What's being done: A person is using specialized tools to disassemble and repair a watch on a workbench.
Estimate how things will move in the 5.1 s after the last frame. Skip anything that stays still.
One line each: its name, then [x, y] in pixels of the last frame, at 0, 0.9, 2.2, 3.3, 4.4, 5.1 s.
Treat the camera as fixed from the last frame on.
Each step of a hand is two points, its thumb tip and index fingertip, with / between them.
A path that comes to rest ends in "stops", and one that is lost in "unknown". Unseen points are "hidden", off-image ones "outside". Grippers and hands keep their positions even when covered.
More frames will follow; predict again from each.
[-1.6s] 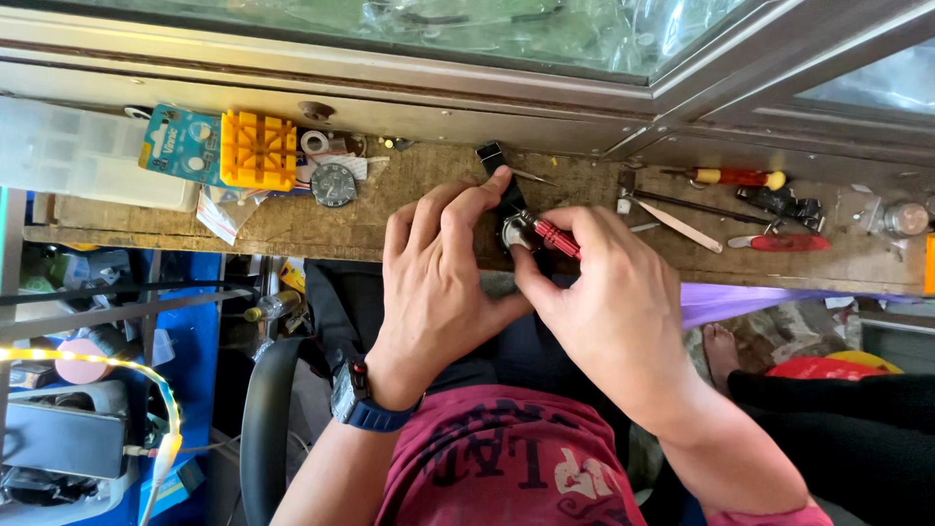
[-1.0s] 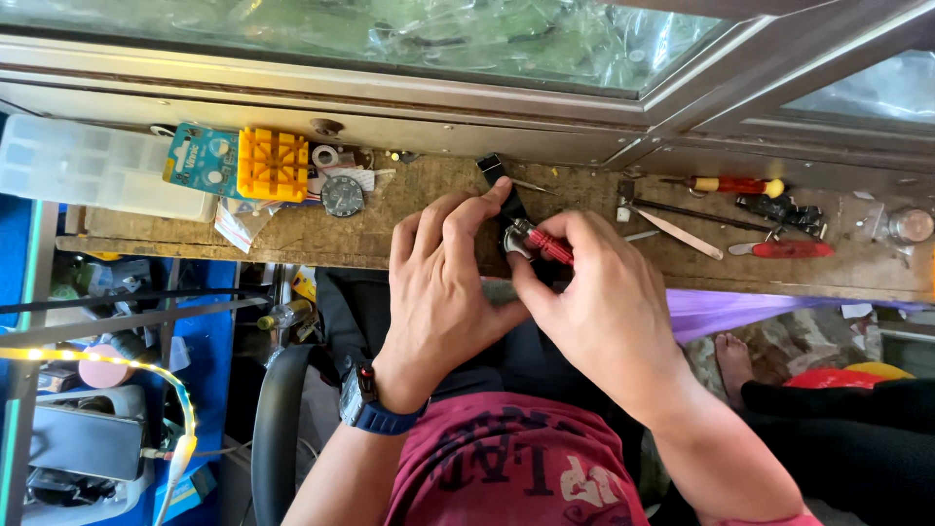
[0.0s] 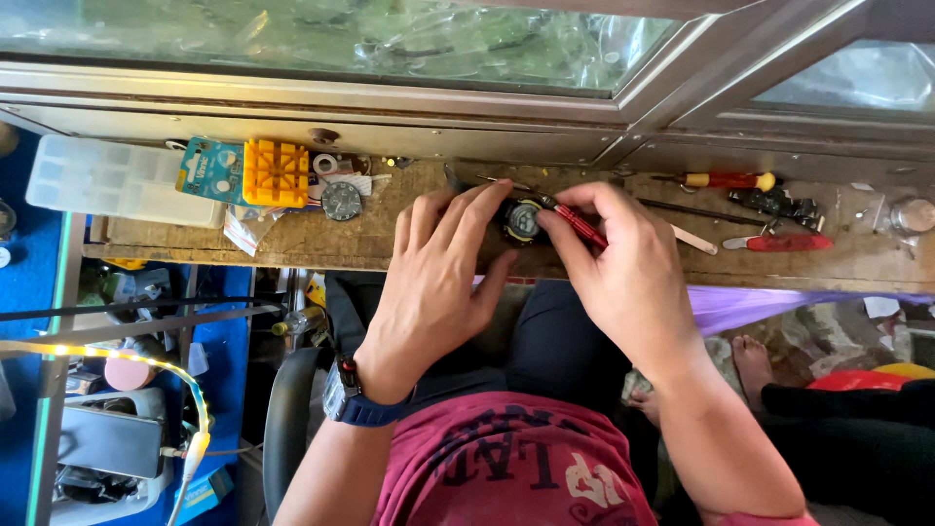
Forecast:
black wristwatch: [519, 224] [482, 268] [479, 251] [482, 250] [474, 250] [474, 250]
red precision screwdriver: [579, 225] [526, 304] [521, 352] [595, 295] [527, 256] [570, 218]
left hand: [512, 255]/[504, 184] [446, 261]/[465, 253] [501, 271]/[478, 186] [517, 272]/[490, 223] [502, 276]/[467, 193] [516, 278]/[457, 182]
right hand: [543, 222]/[559, 209] [524, 284]/[522, 289] [518, 334]/[502, 302] [584, 300]/[575, 272] [476, 269]/[501, 256] [523, 231]/[544, 211]

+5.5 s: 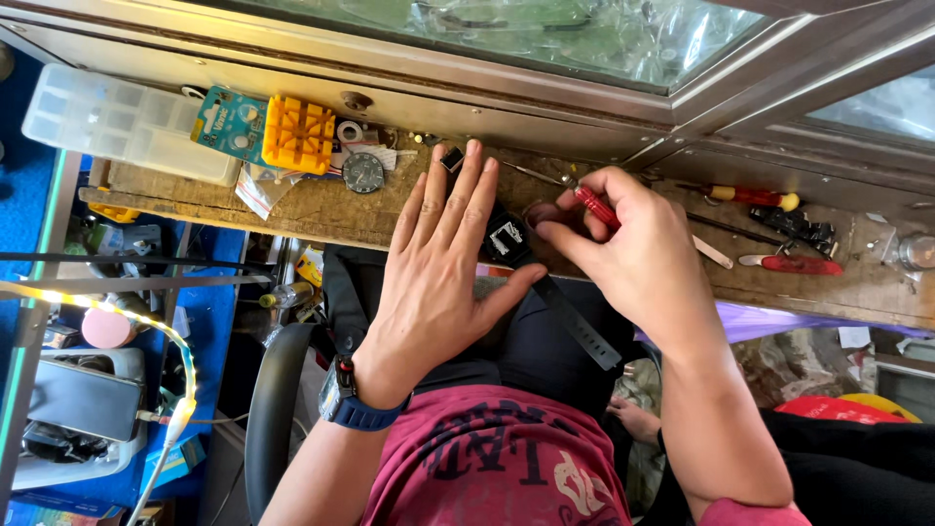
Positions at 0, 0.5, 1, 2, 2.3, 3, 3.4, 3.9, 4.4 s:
red precision screwdriver: [593, 203] [559, 231] [546, 246] [571, 204] [615, 180] [609, 201] [574, 245] [587, 256] [576, 265]
round silver watch case back: [541, 216] [524, 223] [505, 230] [512, 230] [556, 198] [565, 200] stops
left hand: [543, 268]/[495, 163] [536, 261]/[499, 162] [534, 264]/[496, 161] [549, 263]/[498, 161] [550, 266]/[504, 164] [553, 262]/[507, 169] [551, 256]/[508, 168] [554, 260]/[519, 173] [551, 255]/[541, 198]
right hand: [542, 226]/[570, 217] [516, 241]/[528, 222] [508, 248]/[516, 219] [519, 221]/[528, 205] [571, 190]/[571, 173] [577, 190]/[585, 181] [536, 254]/[539, 230] [569, 260]/[563, 238] [552, 263]/[542, 247]

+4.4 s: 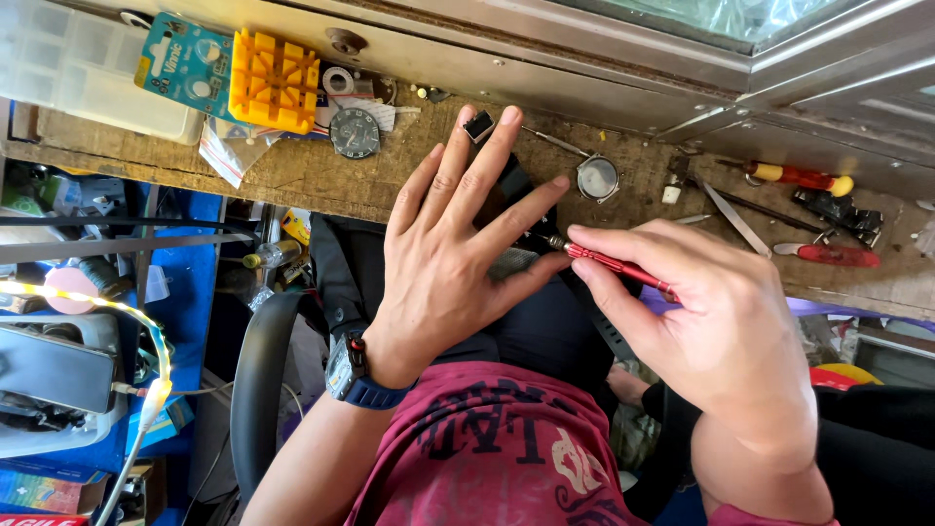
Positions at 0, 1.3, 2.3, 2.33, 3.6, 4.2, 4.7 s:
red precision screwdriver: [611, 264] [593, 255] [586, 255] [587, 255] hidden hidden [548, 217]
left hand: [576, 245]/[569, 178] [570, 246]/[561, 185] [569, 247]/[561, 182] [569, 246]/[558, 172] [571, 253]/[532, 139] stops
right hand: [581, 261]/[570, 240] [572, 249]/[561, 232] [573, 246]/[556, 235] [574, 246]/[557, 236] [500, 275]/[553, 284] [561, 251]/[559, 261] [541, 263]/[566, 201]

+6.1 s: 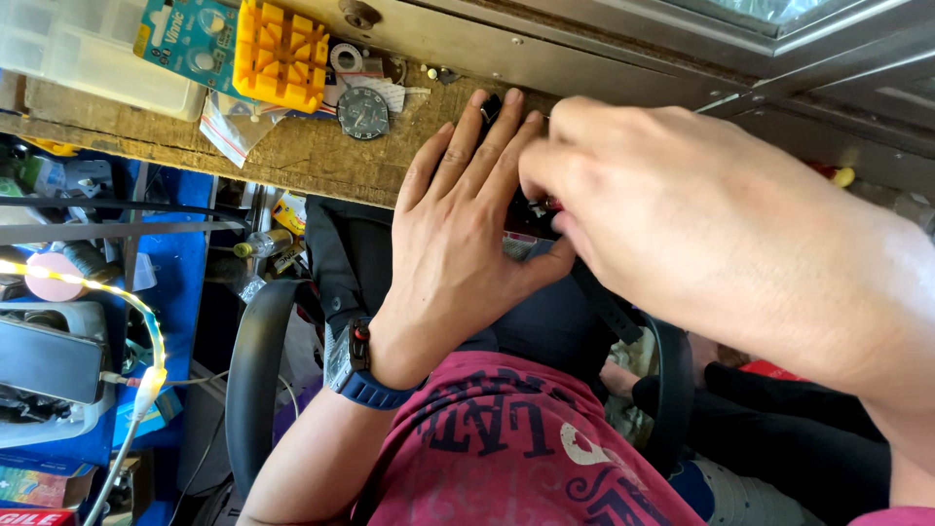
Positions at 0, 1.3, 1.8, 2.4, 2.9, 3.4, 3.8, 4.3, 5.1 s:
red precision screwdriver: hidden [610, 184] [613, 178] [611, 178] [590, 188] [593, 186] [596, 185] stops
left hand: [563, 228]/[542, 116] [584, 228]/[544, 110] stops
right hand: [574, 212]/[577, 210] [595, 207]/[594, 196] [597, 199]/[594, 189] [598, 195]/[602, 193] [586, 212]/[583, 185] [617, 198]/[598, 211] [608, 193]/[602, 210] [558, 205]/[611, 162] [574, 183]/[621, 199]

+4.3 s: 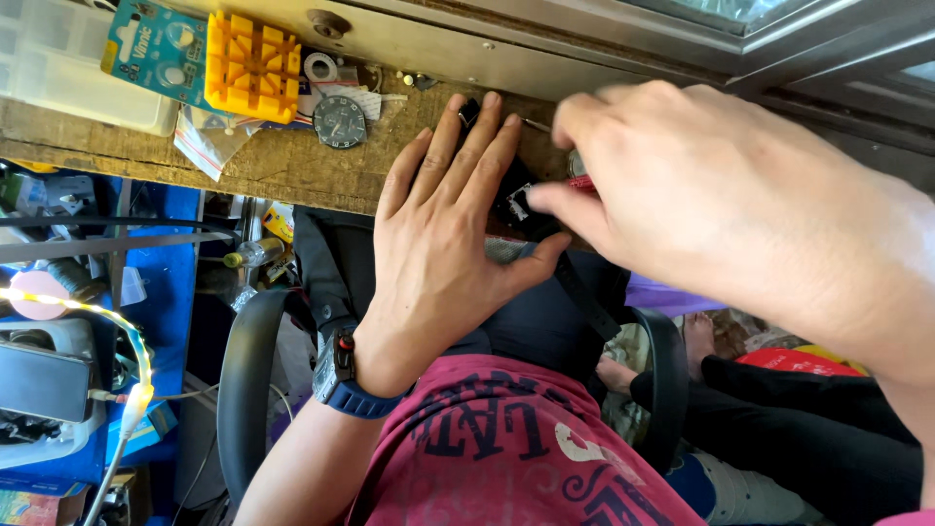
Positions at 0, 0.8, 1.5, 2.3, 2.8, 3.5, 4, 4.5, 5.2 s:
red precision screwdriver: [580, 183] [581, 180] [582, 178] [583, 178] [585, 178] [577, 177] [585, 174] [594, 171] [599, 172]
right hand: [539, 206]/[590, 162] [554, 184]/[602, 198] [534, 196]/[578, 148] [557, 199]/[577, 165] [600, 180]/[596, 192] [567, 197]/[588, 182] [548, 202]/[609, 192] [556, 190]/[636, 195] [547, 172]/[642, 205]

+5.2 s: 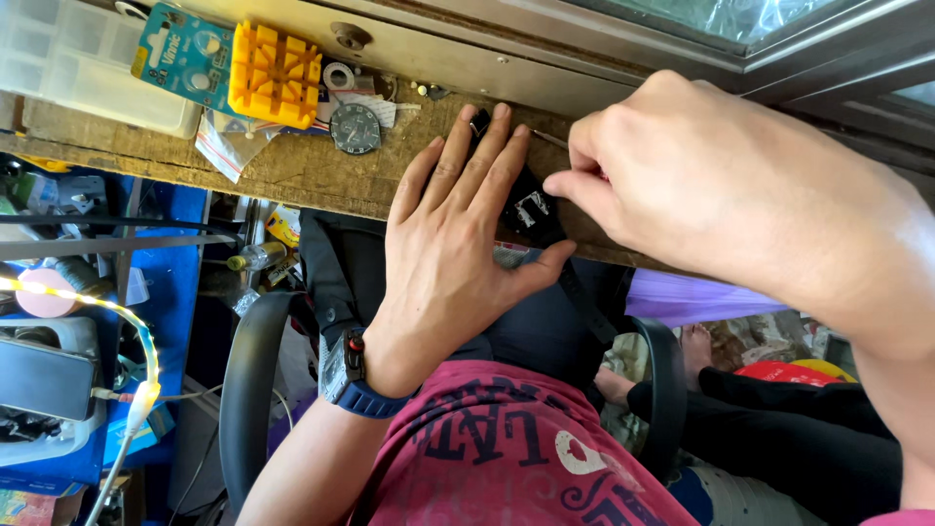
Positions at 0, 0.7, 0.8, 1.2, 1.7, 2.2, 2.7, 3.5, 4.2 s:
red precision screwdriver: [603, 183] [608, 183] [597, 193] [586, 199] [582, 198] [582, 198] [582, 197] [570, 203] [545, 212]
left hand: [570, 239]/[528, 128] [569, 240]/[524, 127] [569, 237]/[525, 126] [564, 235]/[536, 128] [564, 236]/[558, 161] [566, 237]/[559, 160] [567, 237]/[559, 160] [563, 237]/[549, 177] [554, 238]/[545, 173]
right hand: [553, 182]/[644, 215] [577, 203]/[591, 183] [562, 214]/[580, 201] [553, 216]/[576, 211] [553, 214]/[566, 207] [553, 214]/[576, 209] [551, 214]/[569, 204] [546, 220]/[566, 217] [540, 216]/[577, 214]

